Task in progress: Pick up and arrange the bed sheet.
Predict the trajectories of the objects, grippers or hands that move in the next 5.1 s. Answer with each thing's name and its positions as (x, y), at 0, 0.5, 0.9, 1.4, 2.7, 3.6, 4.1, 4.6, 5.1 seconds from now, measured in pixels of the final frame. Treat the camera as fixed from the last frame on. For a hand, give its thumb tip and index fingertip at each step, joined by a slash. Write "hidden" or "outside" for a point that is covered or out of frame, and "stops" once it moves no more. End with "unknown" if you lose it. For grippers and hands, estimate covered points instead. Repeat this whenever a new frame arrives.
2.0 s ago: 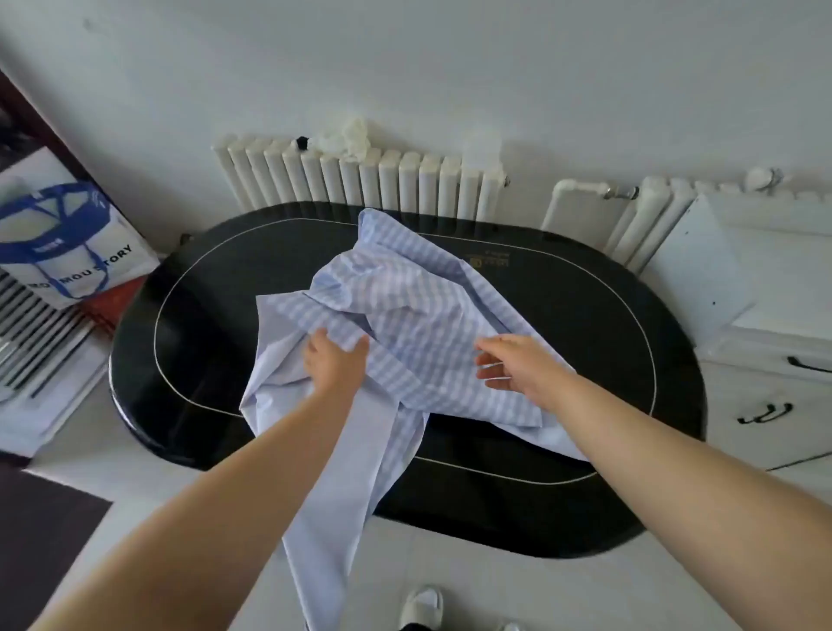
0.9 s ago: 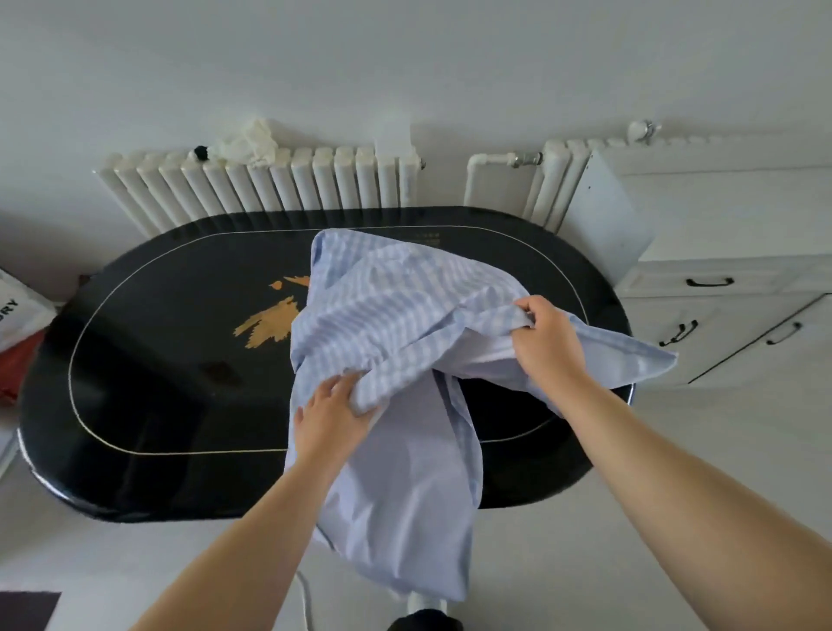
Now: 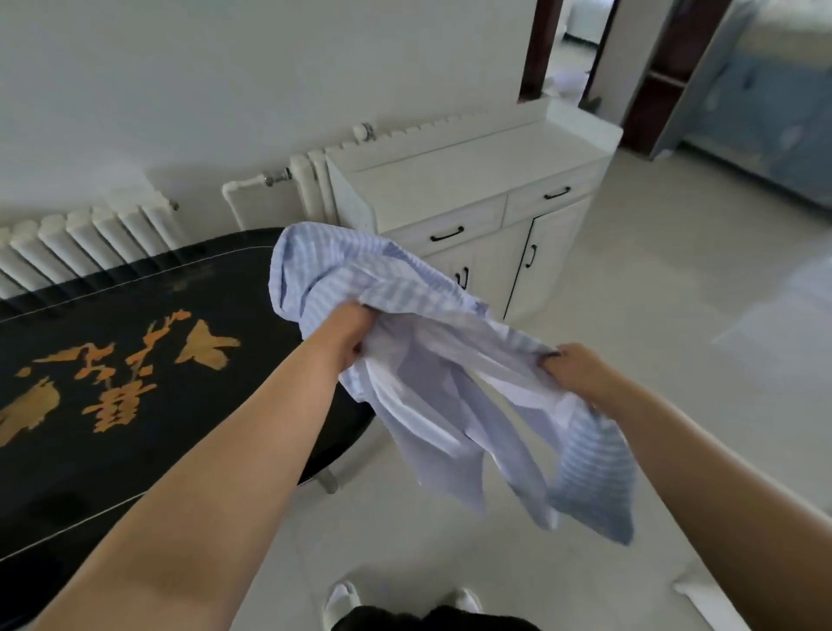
blue and white checked bed sheet: (435, 358) (457, 339) (458, 338) (526, 354) (501, 351) (387, 394) (379, 394) (351, 393) (356, 392)
left hand: (376, 308)/(384, 309) (311, 221)/(314, 233) (319, 294)/(297, 309) (511, 219)/(528, 218) (494, 175)/(496, 160) (379, 262)/(383, 259) (318, 245)/(295, 243) (269, 270)/(271, 254) (350, 250)/(344, 254)
right hand: (535, 365)/(536, 378) (597, 266)/(577, 254) (606, 187)/(593, 170) (637, 251)/(622, 291) (524, 359)/(562, 305) (418, 313)/(435, 294) (454, 310)/(464, 328) (426, 298)/(417, 290) (392, 277)/(399, 259)

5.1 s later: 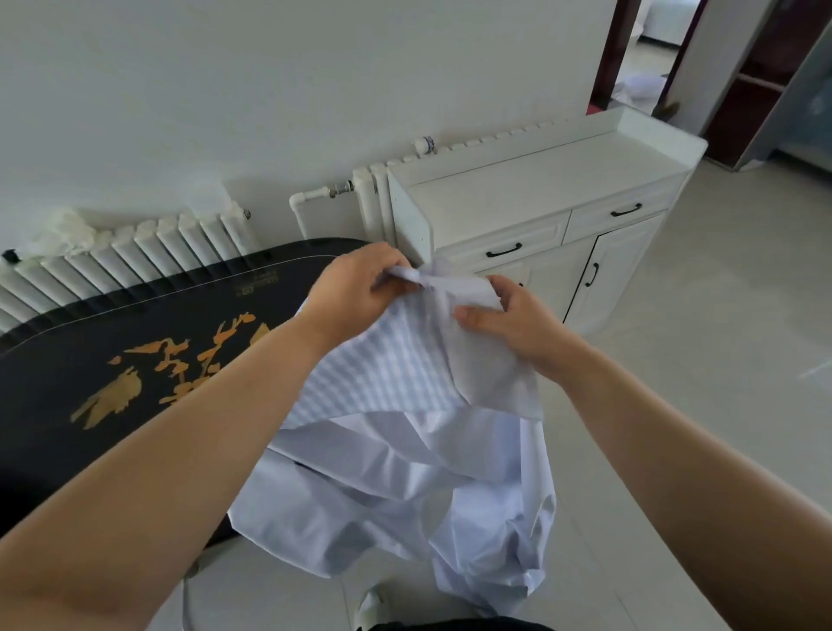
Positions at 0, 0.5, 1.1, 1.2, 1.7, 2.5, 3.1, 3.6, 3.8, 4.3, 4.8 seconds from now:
blue and white checked bed sheet: (410, 423) (401, 418) (493, 453) (521, 466) (541, 470) (518, 438) (492, 450) (467, 444) (460, 447) (453, 468) (412, 470)
left hand: (412, 279)/(406, 283) (382, 218)/(379, 234) (450, 310)/(459, 312) (525, 362)/(521, 370) (553, 321)/(530, 338) (537, 298)/(508, 327) (490, 332)/(473, 344) (445, 310)/(436, 323) (426, 307)/(426, 316) (450, 343)/(439, 351) (395, 331)/(394, 345)
right hand: (453, 309)/(461, 290) (466, 378)/(483, 316) (630, 311)/(652, 344) (616, 302)/(642, 333) (556, 361)/(573, 351) (573, 293)/(566, 318) (498, 316)/(520, 347) (554, 407)/(550, 417) (590, 408)/(583, 416) (489, 404)/(468, 360) (480, 419)/(489, 445)

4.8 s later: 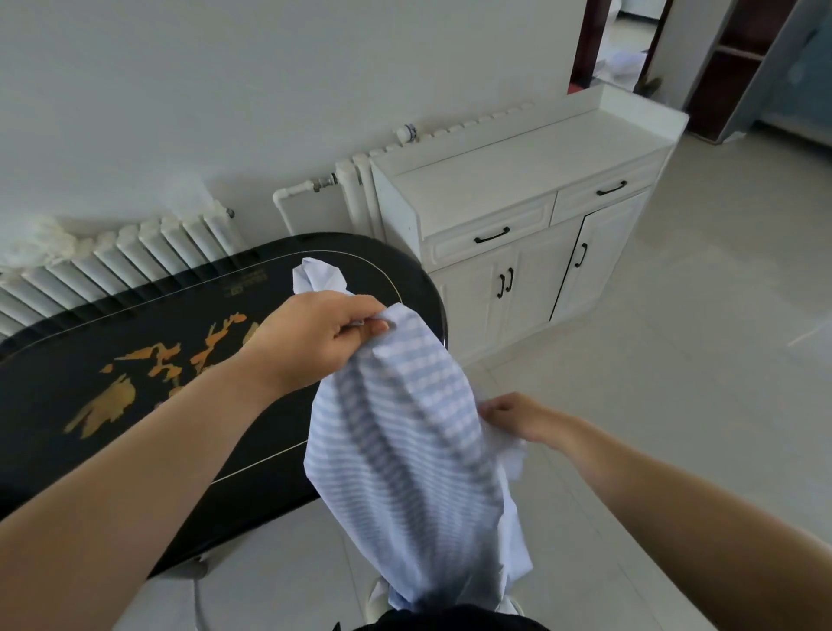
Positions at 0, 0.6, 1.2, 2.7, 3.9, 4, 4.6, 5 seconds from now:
blue and white checked bed sheet: (410, 455) (440, 439) (438, 449) (444, 449) (437, 436) (436, 433) (445, 426) (445, 415)
left hand: (384, 319)/(383, 333) (463, 360)/(453, 355) (452, 370)/(430, 305) (467, 395)/(406, 405) (476, 336)/(449, 355) (455, 308)/(420, 333) (454, 341)/(491, 300) (456, 299)/(465, 278)
right hand: (475, 402)/(485, 428) (449, 319)/(449, 350) (453, 378)/(460, 345) (482, 449)/(483, 461) (496, 396)/(497, 400) (514, 401)/(511, 405) (506, 347)/(499, 353) (547, 392)/(533, 395)

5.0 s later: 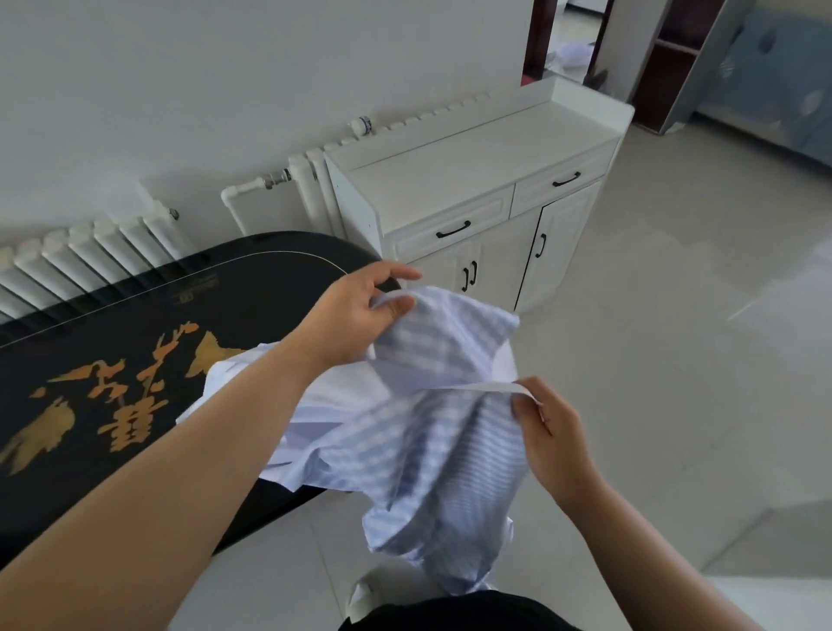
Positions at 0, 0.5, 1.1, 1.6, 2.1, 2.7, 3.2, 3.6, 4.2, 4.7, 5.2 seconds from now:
blue and white checked bed sheet: (410, 423) (417, 432) (443, 447) (468, 456) (513, 477) (530, 478) (510, 473) (517, 492) (520, 459) (539, 424) (587, 400)
left hand: (415, 302)/(423, 280) (413, 302)/(426, 299) (480, 356)/(482, 355) (486, 309)/(477, 339) (556, 313)/(555, 336) (559, 323)/(577, 328) (530, 307)/(511, 341) (552, 333)/(533, 355) (492, 400)/(492, 382) (450, 345)/(449, 314) (502, 370)/(485, 358)
right hand: (511, 391)/(498, 397) (522, 373)/(480, 379) (513, 326)/(510, 347) (539, 387)/(523, 402) (568, 366)/(555, 366) (583, 342)/(573, 349) (571, 353)/(562, 346) (577, 353)/(574, 347) (605, 268)/(606, 269) (664, 233)/(656, 235) (806, 173)/(793, 203)

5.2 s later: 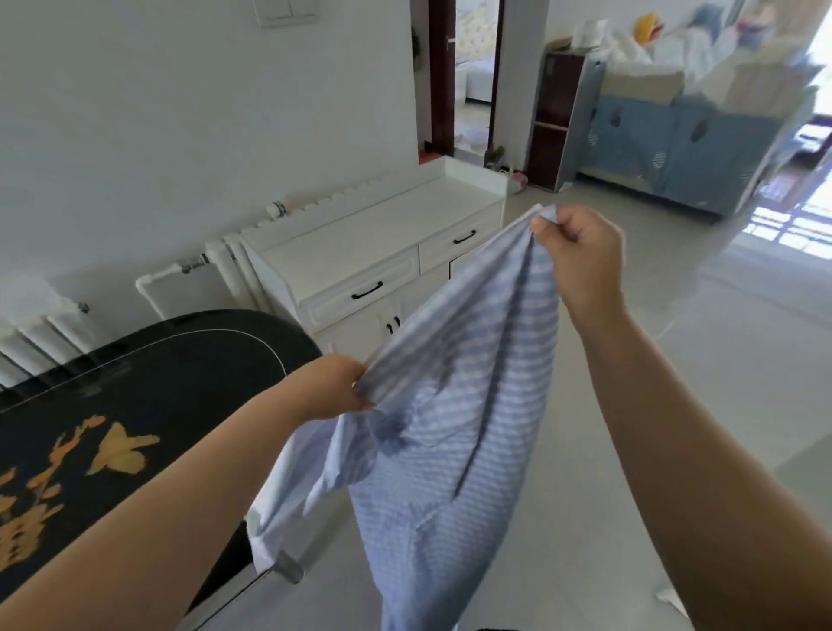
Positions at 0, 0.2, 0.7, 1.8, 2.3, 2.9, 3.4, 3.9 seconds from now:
blue and white checked bed sheet: (435, 416) (443, 422) (480, 393) (477, 424) (460, 433) (451, 442) (451, 399) (427, 396)
left hand: (372, 404)/(359, 395) (357, 377)/(346, 386) (356, 353)/(364, 339) (383, 382)/(349, 373) (360, 397)/(348, 401) (347, 379)/(346, 400) (353, 297)/(349, 320) (349, 284)/(347, 302)
right hand: (536, 221)/(543, 241) (529, 240)/(534, 255) (586, 209)/(593, 231) (625, 232)/(624, 239) (610, 273)/(613, 264) (592, 269)/(590, 274) (666, 237)/(665, 242) (570, 245)/(564, 248)

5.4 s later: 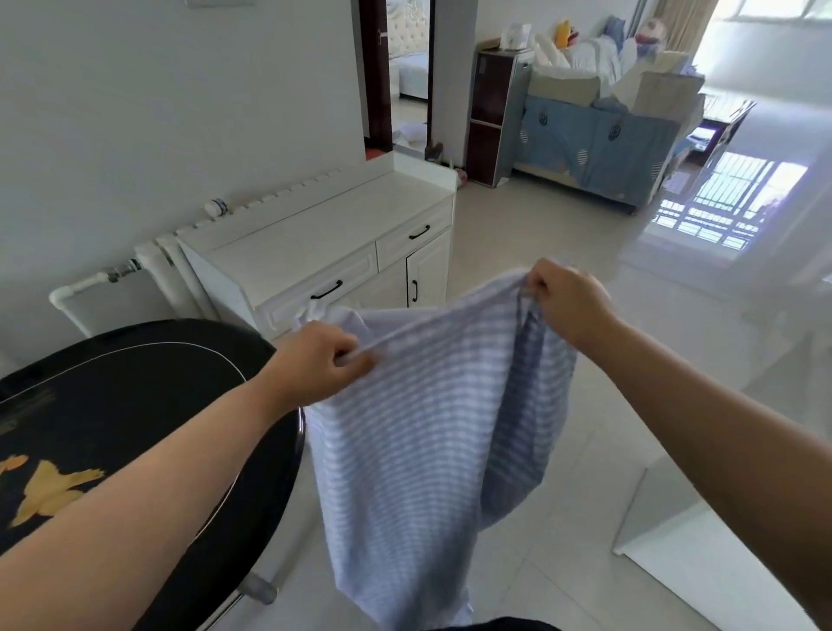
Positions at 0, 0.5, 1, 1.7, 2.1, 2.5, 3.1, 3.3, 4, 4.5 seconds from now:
blue and white checked bed sheet: (429, 429) (456, 383) (451, 377) (446, 398) (457, 406) (462, 427) (470, 432) (458, 431) (454, 410) (420, 349)
left hand: (384, 361)/(341, 374) (305, 393)/(300, 388) (248, 371)/(249, 357) (253, 334)/(242, 331) (285, 370)/(220, 376) (303, 348)/(250, 369) (261, 409)/(258, 408) (248, 401)/(244, 402) (203, 312)/(211, 307) (133, 170)/(130, 170)
right hand: (543, 278)/(536, 286) (572, 263)/(560, 263) (580, 250)/(569, 251) (601, 244)/(590, 241) (596, 251)/(595, 255) (609, 277)/(612, 276) (594, 306)/(598, 308) (577, 310)/(579, 308) (610, 271)/(601, 272) (630, 167)/(620, 173)

